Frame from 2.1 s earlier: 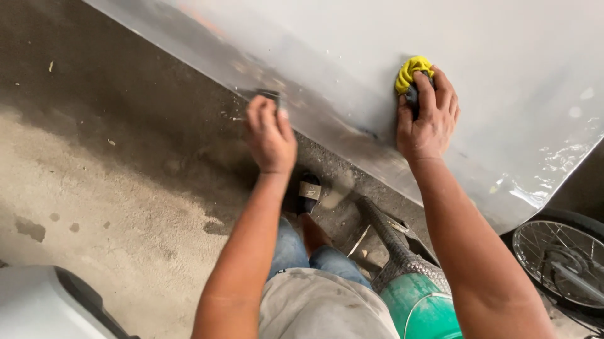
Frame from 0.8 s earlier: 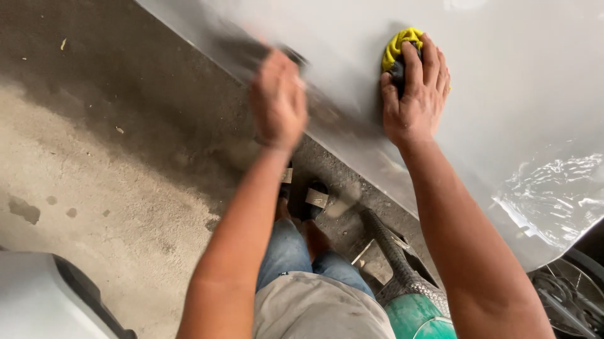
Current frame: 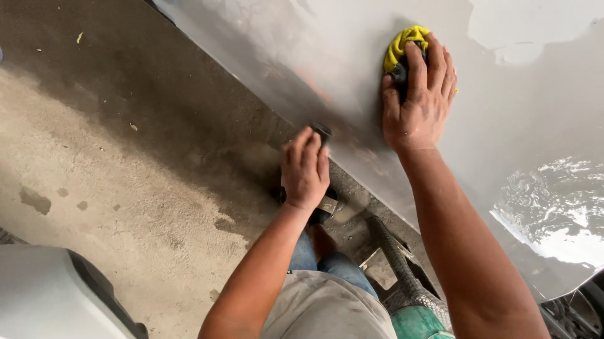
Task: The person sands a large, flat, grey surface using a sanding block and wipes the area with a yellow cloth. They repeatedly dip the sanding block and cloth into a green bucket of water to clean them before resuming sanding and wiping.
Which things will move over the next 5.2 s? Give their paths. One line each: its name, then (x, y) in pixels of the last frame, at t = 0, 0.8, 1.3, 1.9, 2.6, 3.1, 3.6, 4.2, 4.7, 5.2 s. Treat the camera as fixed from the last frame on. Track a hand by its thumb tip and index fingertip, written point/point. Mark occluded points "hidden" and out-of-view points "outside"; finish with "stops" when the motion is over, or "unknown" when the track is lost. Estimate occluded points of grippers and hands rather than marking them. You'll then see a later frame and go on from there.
dark sanding block: (318, 136) (345, 131) (404, 167) (455, 167) (444, 221) (422, 204) (357, 158) (359, 160) (354, 159) (422, 203)
yellow and grey cloth: (406, 51) (480, 144) (584, 210) (586, 214) (585, 216) (580, 214) (475, 178) (518, 276) (399, 184) (532, 299)
left hand: (317, 140)/(306, 125) (354, 145)/(346, 131) (410, 168)/(403, 162) (455, 176)/(450, 171) (446, 234)/(450, 227) (425, 215)/(430, 206) (363, 166)/(357, 154) (366, 169)/(359, 158) (360, 169)/(354, 157) (427, 211)/(427, 199)
right hand: (391, 82)/(409, 43) (464, 170)/(483, 143) (560, 224)/(591, 209) (562, 227)/(593, 213) (560, 227)/(593, 216) (554, 227)/(587, 215) (438, 203)/(464, 174) (500, 293)/(505, 274) (396, 211)/(385, 185) (511, 308)/(536, 299)

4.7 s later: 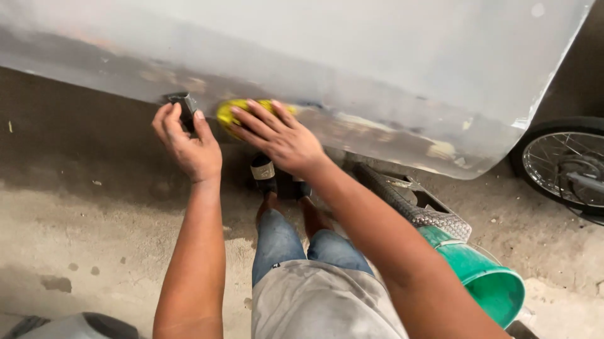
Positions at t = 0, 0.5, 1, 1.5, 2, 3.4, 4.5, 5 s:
dark sanding block: (182, 107) (259, 121) (402, 176) (423, 184) (422, 223) (340, 199) (526, 139) (526, 83)
yellow and grey cloth: (247, 113) (455, 171) (463, 191) (412, 215) (387, 249) (309, 198) (453, 73) (443, 37)
left hand: (199, 116)/(178, 105) (274, 127)/(259, 114) (388, 190)/(397, 183) (417, 184)/(425, 176) (395, 207)/(397, 181) (309, 225)/(314, 195) (436, 79)/(423, 11) (461, 105)/(459, 40)
right hand: (261, 142)/(232, 121) (443, 190)/(454, 170) (453, 208)/(469, 193) (432, 203)/(420, 197) (420, 229)/(415, 221) (352, 209)/(351, 202) (534, 139)/(525, 135) (521, 97)/(530, 85)

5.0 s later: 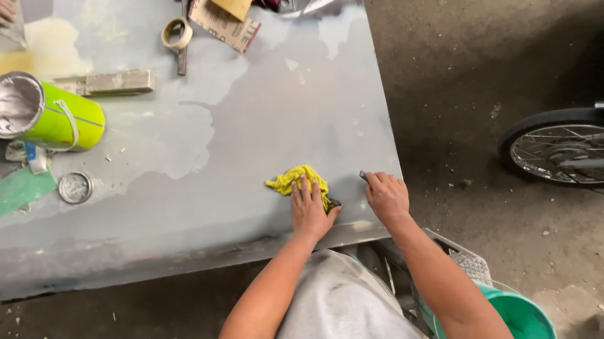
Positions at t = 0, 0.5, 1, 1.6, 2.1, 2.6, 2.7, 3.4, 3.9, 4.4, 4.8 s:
dark sanding block: (365, 177) (350, 177) (305, 200) (333, 177) (288, 188) (280, 142) (273, 183) (370, 184) (327, 196) (315, 207) (398, 220)
yellow and grey cloth: (302, 185) (232, 194) (234, 192) (270, 184) (242, 193) (243, 197) (242, 194) (265, 190) (240, 199) (237, 199) (294, 193)
left hand: (338, 209)/(312, 179) (252, 207)/(229, 187) (257, 209)/(242, 190) (281, 209)/(272, 186) (261, 215)/(248, 195) (262, 218)/(250, 198) (262, 217)/(250, 196) (270, 216)/(267, 195) (247, 225)/(242, 203) (245, 226)/(240, 205) (312, 228)/(311, 201)
right hand: (368, 185)/(368, 177) (354, 188)/(353, 177) (321, 204)/(307, 193) (341, 185)/(334, 175) (299, 193)/(290, 183) (292, 149)/(283, 144) (283, 191)/(273, 181) (373, 195)/(372, 184) (332, 208)/(326, 197) (320, 219)/(316, 208) (392, 220)/(399, 214)

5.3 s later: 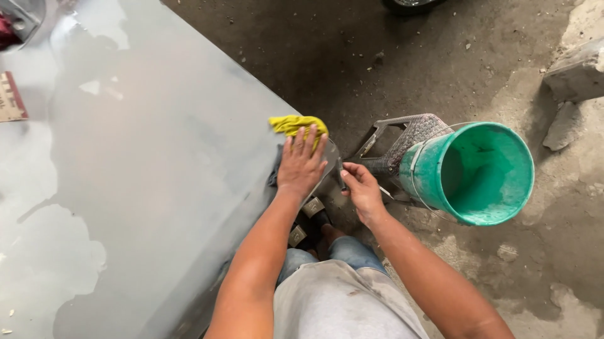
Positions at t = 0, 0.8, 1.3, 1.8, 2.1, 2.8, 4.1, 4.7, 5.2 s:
dark sanding block: (342, 176) (372, 181) (342, 197) (291, 244) (280, 277) (377, 264) (576, 225) outside (583, 208)
yellow and grey cloth: (298, 129) (334, 134) (256, 227) (239, 252) (264, 275) (351, 274) (514, 224) (562, 198) (555, 208)
left hand: (326, 163)/(324, 134) (341, 173)/(350, 146) (243, 265)/(259, 246) (233, 257)/(234, 243) (258, 292)/(266, 266) (353, 299)/(356, 272) (474, 236)/(471, 223) (549, 208)/(547, 198) (544, 207)/(546, 199)
right hand: (344, 173)/(343, 167) (375, 180)/(374, 173) (345, 195)/(344, 187) (298, 244)/(293, 229) (281, 269)/(273, 251) (356, 274)/(365, 253) (552, 226)/(571, 214) (592, 190)/outside (576, 224)/(576, 182)

